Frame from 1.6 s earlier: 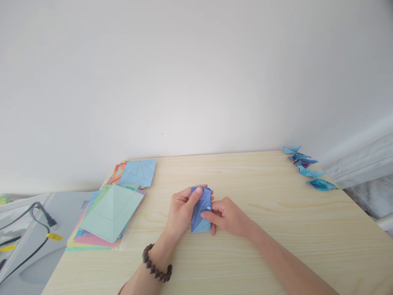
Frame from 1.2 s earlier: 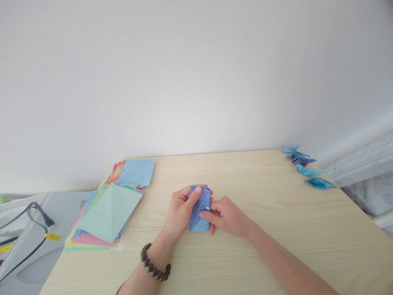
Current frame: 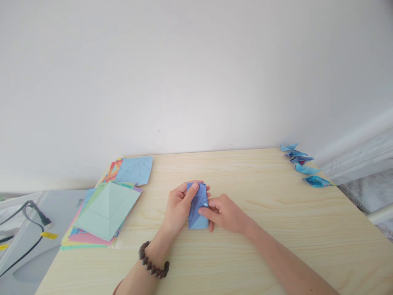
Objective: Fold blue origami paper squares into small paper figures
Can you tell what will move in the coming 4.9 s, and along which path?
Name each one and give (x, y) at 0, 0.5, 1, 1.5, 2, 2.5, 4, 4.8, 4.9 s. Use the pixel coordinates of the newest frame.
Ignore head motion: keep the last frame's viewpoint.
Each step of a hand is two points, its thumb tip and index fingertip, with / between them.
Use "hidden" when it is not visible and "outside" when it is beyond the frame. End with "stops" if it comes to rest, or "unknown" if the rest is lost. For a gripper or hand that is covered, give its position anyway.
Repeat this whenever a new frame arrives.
right hand: (201, 212)/(209, 223) (201, 210)/(210, 223) (200, 214)/(208, 225) (201, 214)/(209, 230) (204, 207)/(209, 219) (202, 207)/(212, 216) (202, 206)/(211, 217) stops

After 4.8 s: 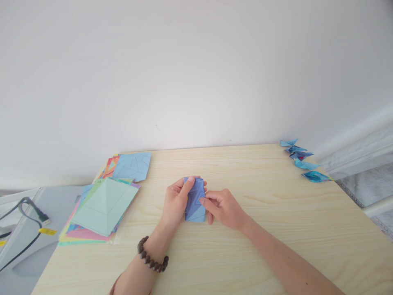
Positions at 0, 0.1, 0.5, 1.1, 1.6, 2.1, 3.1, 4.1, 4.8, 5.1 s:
blue patterned origami paper: (195, 200) (195, 200) (195, 202) (198, 202) (206, 215) (206, 214) (206, 216) (199, 214) (202, 216) (202, 214)
left hand: (194, 179)/(199, 178) (199, 183)/(200, 177) (203, 187)/(199, 180) (188, 183)/(184, 177) (194, 214)/(206, 207) (191, 211)/(203, 205) (191, 212)/(202, 206) (180, 216)/(196, 208) (195, 208)/(200, 203) (194, 208)/(200, 204)
right hand: (201, 201)/(210, 214) (202, 201)/(212, 214) (202, 203)/(214, 216) (207, 198)/(206, 201) (212, 203)/(212, 204) (218, 202)/(210, 204) (218, 205)/(212, 206) (212, 202)/(210, 202) (215, 202)/(208, 204) (217, 201)/(207, 203)

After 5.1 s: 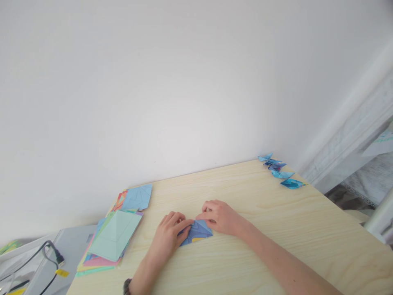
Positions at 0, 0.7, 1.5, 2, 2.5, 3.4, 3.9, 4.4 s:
blue patterned origami paper: (196, 232) (194, 232) (196, 231) (196, 230) (195, 231) (195, 227) (200, 215) (200, 217)
left hand: (189, 227)/(194, 223) (179, 229)/(184, 226) (179, 229)/(185, 224) (178, 229)/(179, 232) (184, 234)/(190, 220) (184, 240)/(185, 221) (197, 221)/(200, 212) (197, 221)/(200, 215)
right hand: (208, 218)/(199, 221) (209, 219)/(204, 223) (210, 218)/(204, 221) (211, 223)/(208, 219) (202, 236)/(197, 219) (207, 221)/(203, 209) (207, 212)/(205, 201) (208, 212)/(204, 204)

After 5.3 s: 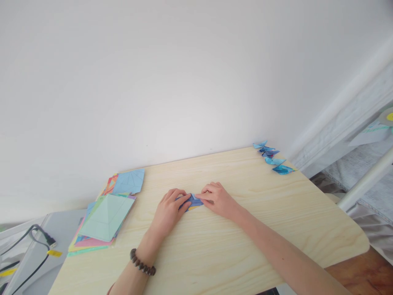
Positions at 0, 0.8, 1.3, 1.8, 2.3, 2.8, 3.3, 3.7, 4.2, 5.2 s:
right hand: (203, 200)/(195, 198) (205, 202)/(194, 201) (204, 202)/(196, 202) (203, 202)/(196, 203) (203, 202)/(196, 203) (204, 202)/(196, 202) (206, 202)/(197, 202) (206, 203)/(199, 203) (200, 200)/(195, 198) (208, 202)/(203, 203)

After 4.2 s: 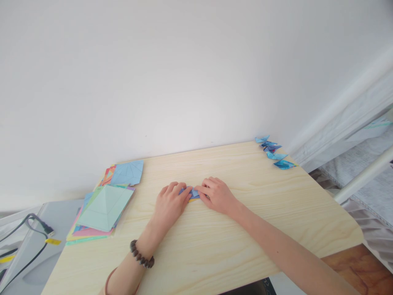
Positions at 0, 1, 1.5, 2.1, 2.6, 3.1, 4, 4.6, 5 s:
blue patterned origami paper: (193, 193) (193, 193) (194, 193) (193, 193) (193, 194) (193, 195) (188, 210) stops
left hand: (189, 195)/(193, 189) (189, 194)/(193, 189) (191, 195)/(194, 190) (190, 196)/(192, 190) (190, 196)/(192, 190) (191, 197)/(193, 188) (189, 196)/(191, 198) (184, 199)/(189, 200) (184, 200)/(188, 201)
right hand: (201, 192)/(195, 191) (208, 195)/(203, 195) (206, 194)/(204, 196) (202, 194)/(203, 196) (201, 194)/(199, 195) (200, 194)/(199, 187) (197, 196)/(197, 199) (198, 196)/(200, 202) (200, 197)/(201, 202)

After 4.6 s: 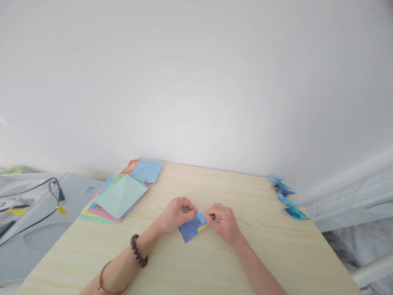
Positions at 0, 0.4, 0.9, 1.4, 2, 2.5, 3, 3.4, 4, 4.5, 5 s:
blue patterned origami paper: (192, 226) (194, 226) (189, 233) (189, 230) (187, 231) (190, 235) (192, 229) (190, 230) (187, 235) (196, 237) (197, 207)
left hand: (193, 212)/(197, 215) (192, 213)/(196, 216) (197, 217)/(197, 220) (194, 216)/(196, 219) (194, 216)/(194, 220) (192, 219)/(193, 221) (190, 215)/(192, 216) (191, 218)/(193, 219) (193, 220)/(194, 223) (187, 220)/(195, 220) (192, 214)/(196, 203)
right hand: (206, 215)/(206, 221) (208, 215)/(207, 222) (203, 218)/(202, 220) (210, 219)/(207, 222) (205, 219)/(203, 222) (207, 220)/(206, 224) (210, 217)/(210, 222) (208, 220)/(207, 225) (204, 222)/(204, 228) (211, 220)/(211, 224) (202, 227)/(199, 212)

